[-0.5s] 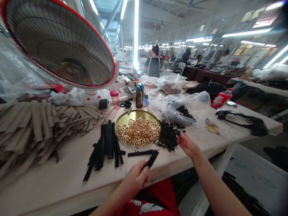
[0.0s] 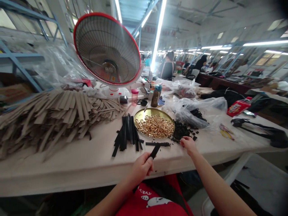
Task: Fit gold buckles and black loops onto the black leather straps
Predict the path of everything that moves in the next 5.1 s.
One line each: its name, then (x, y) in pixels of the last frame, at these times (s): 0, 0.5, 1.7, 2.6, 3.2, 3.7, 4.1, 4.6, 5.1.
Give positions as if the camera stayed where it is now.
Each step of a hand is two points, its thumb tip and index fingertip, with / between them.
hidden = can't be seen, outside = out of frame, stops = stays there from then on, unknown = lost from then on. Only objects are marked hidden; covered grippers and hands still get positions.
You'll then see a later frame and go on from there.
black leather strap: (154, 152) (157, 147) (174, 151) (155, 142) (146, 134) (150, 142) (152, 142) (154, 148) (156, 149)
gold buckle: hidden hidden hidden hidden (156, 132) (155, 144) (157, 144) (156, 147) (153, 151)
small black loop: (181, 141) (180, 138) (178, 148) (155, 142) hidden hidden hidden hidden hidden
left hand: (154, 158)/(155, 160) (155, 153)/(156, 155) (170, 155)/(173, 159) (153, 143)/(155, 146) (150, 135)/(149, 137) (155, 145)/(152, 148) (153, 146)/(153, 148) (154, 151)/(155, 154) (155, 153)/(154, 158)
right hand: (181, 136)/(182, 136) (181, 141)/(179, 135) (179, 147)/(176, 145) (159, 141)/(158, 142) (156, 130)/(157, 132) (155, 146)/(156, 146) (160, 143)/(158, 144) (157, 146)/(157, 146) (157, 148)/(158, 153)

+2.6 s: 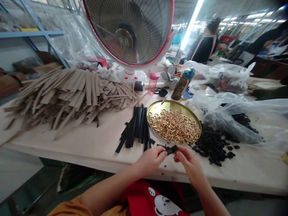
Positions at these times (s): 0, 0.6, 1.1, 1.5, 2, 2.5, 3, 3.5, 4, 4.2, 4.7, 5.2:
black leather strap: (169, 151) (160, 138) (164, 151) (165, 152) (167, 159) (170, 162) (170, 165) (169, 165) (171, 167) (171, 170) (169, 170) (167, 170)
gold buckle: hidden (174, 137) (171, 158) (172, 156) (170, 158) (165, 163) (163, 165) (163, 166) (166, 172) (166, 173) (165, 168) (162, 171)
left hand: (168, 153)/(169, 156) (165, 142)/(163, 142) (170, 159)/(165, 160) (167, 158)/(166, 159) (167, 164)/(166, 167) (168, 167)/(164, 173) (166, 170)/(163, 177) (165, 169)/(161, 175) (169, 174)/(163, 178) (170, 176)/(163, 180) (165, 176)/(161, 180) (163, 176)/(160, 181)
right hand: (176, 151)/(174, 149) (175, 135)/(175, 137) (171, 162)/(171, 160) (178, 157)/(175, 156) (172, 159)/(171, 157) (172, 163)/(172, 169) (168, 172)/(166, 166) (168, 172)/(166, 166) (170, 173)/(169, 168) (171, 175)/(170, 171) (167, 170)/(167, 174) (167, 170)/(168, 178)

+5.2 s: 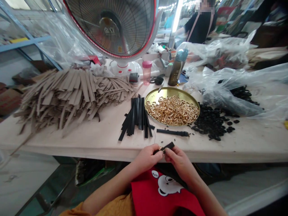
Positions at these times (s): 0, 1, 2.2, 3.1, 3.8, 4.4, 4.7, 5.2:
black leather strap: (166, 148) (169, 146) (173, 142) (169, 138) (168, 140) (171, 140) (174, 144) (171, 146)
small black loop: hidden hidden hidden (201, 131) (173, 138) (174, 139) (177, 143) (174, 145)
left hand: (162, 153)/(160, 158) (164, 150)/(164, 155) (169, 143)/(172, 138) (170, 140)/(169, 144) (169, 142)/(170, 146) (171, 143)/(173, 146) (173, 146)/(173, 149) (173, 147)/(174, 147)
right hand: (166, 148)/(167, 155) (167, 146)/(169, 153) (172, 145)/(169, 145) (201, 133)/(202, 132) (178, 138)/(177, 135) (176, 137)/(175, 132) (180, 141)/(178, 136) (178, 143)/(176, 138)

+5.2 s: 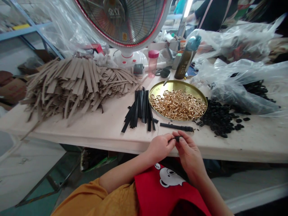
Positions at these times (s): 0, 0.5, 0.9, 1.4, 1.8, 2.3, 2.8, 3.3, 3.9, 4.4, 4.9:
black leather strap: (175, 139) (176, 135) (176, 137) (178, 151) (173, 144) (173, 144) (177, 150) (182, 130) (171, 132) (167, 132) (167, 132)
black leather strap: hidden hidden hidden hidden hidden hidden hidden hidden hidden (155, 131) (182, 143)
gold buckle: hidden (172, 136) (171, 137) (177, 142) (183, 141) (185, 144) (188, 149) (189, 131) hidden hidden hidden
small black loop: (178, 139) (175, 136) (175, 138) (175, 141) (176, 144) (174, 144) hidden hidden hidden hidden hidden
left hand: (176, 140)/(178, 141) (173, 139)/(175, 132) (172, 140)/(172, 144) (174, 145)/(173, 143) (172, 148)/(172, 146) (171, 147)/(170, 148) (175, 151)/(176, 149) (182, 132)/(180, 130) (144, 122)/(141, 117) (157, 133)/(160, 128) (177, 144)/(175, 151)
right hand: (182, 137)/(180, 132) (176, 136)/(174, 136) (178, 139)/(177, 138) (177, 146)/(175, 145) (179, 140)/(183, 145) (177, 142)/(177, 141) (182, 146)/(177, 145) (186, 133)/(192, 126) (180, 133)/(184, 123) (172, 140)/(172, 130) (193, 141)/(185, 133)

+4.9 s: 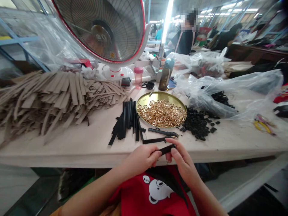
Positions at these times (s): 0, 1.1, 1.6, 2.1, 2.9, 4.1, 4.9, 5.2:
black leather strap: (166, 150) (164, 141) (160, 145) stops
small black loop: hidden (171, 137) (165, 141) (165, 140) (165, 142) (163, 143) stops
left hand: (161, 152)/(160, 159) (161, 147)/(166, 148) (157, 149)/(159, 155) (159, 147)/(161, 153) (159, 149)/(163, 152) (158, 147)/(160, 153) (159, 147)/(161, 152) (160, 148)/(161, 148)
right hand: (174, 147)/(168, 140) (173, 133)/(171, 139) (167, 141)/(165, 139) (166, 138)/(163, 134) (167, 141)/(164, 138) (165, 142)/(165, 142) (166, 141)/(164, 139) (167, 144)/(164, 140)

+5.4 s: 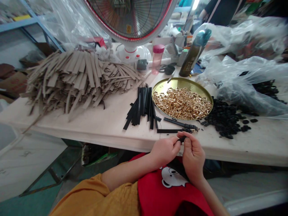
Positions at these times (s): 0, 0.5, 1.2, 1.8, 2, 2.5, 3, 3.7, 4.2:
black leather strap: (181, 140) (180, 139) (148, 145) (185, 134) (185, 136) (187, 130) (188, 129) (181, 116) (170, 117)
small black loop: (183, 139) (183, 138) (185, 136) (188, 134) (191, 132) (192, 128) (191, 128) hidden hidden
left hand: (179, 142)/(179, 144) (179, 141)/(178, 144) (183, 146)/(177, 149) (184, 137)/(182, 140) (182, 140)/(181, 144) (182, 134)/(181, 138) (186, 132)/(187, 132) (179, 121)/(180, 121) (173, 121)/(172, 122)
right hand: (187, 139)/(182, 134) (188, 135)/(180, 133) (185, 141)/(179, 132) (191, 133)/(183, 130) (194, 131)/(187, 129) (196, 126)/(192, 124) (193, 127)/(188, 124) (195, 114)/(191, 111) (188, 103)/(190, 105)

